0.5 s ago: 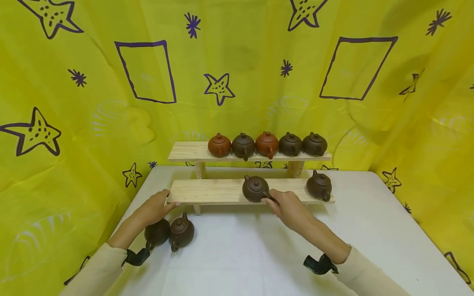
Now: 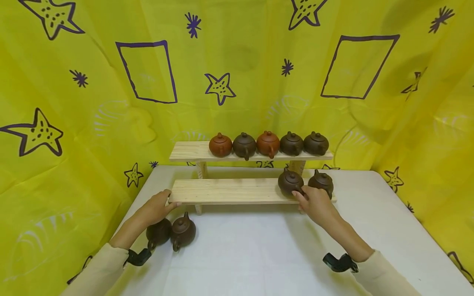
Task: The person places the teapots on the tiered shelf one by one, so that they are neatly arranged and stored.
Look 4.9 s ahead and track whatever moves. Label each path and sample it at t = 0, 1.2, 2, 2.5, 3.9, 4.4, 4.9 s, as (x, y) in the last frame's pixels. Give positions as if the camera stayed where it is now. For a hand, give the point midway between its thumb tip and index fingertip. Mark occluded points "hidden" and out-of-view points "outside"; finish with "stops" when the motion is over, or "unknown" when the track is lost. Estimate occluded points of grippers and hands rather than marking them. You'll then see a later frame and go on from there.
dark brown clay teapot: (183, 231) (183, 231) (183, 231) (185, 228) (198, 225) (236, 197) (266, 185)
right hand: (300, 197) (295, 225) (187, 262) (199, 247) (210, 238) (246, 215) (275, 201)

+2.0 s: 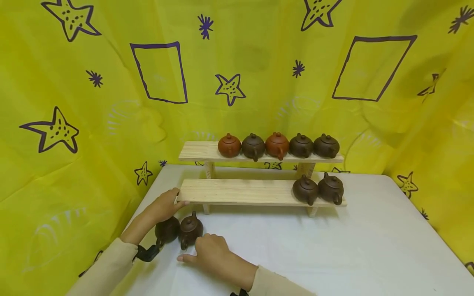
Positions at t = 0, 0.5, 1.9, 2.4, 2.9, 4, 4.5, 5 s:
dark brown clay teapot: (190, 229) (193, 227) (206, 225) (244, 198) (275, 187) (280, 187) stops
right hand: (194, 260) (207, 247) (218, 238) (254, 216) (283, 203) (288, 203) (284, 217) (221, 248)

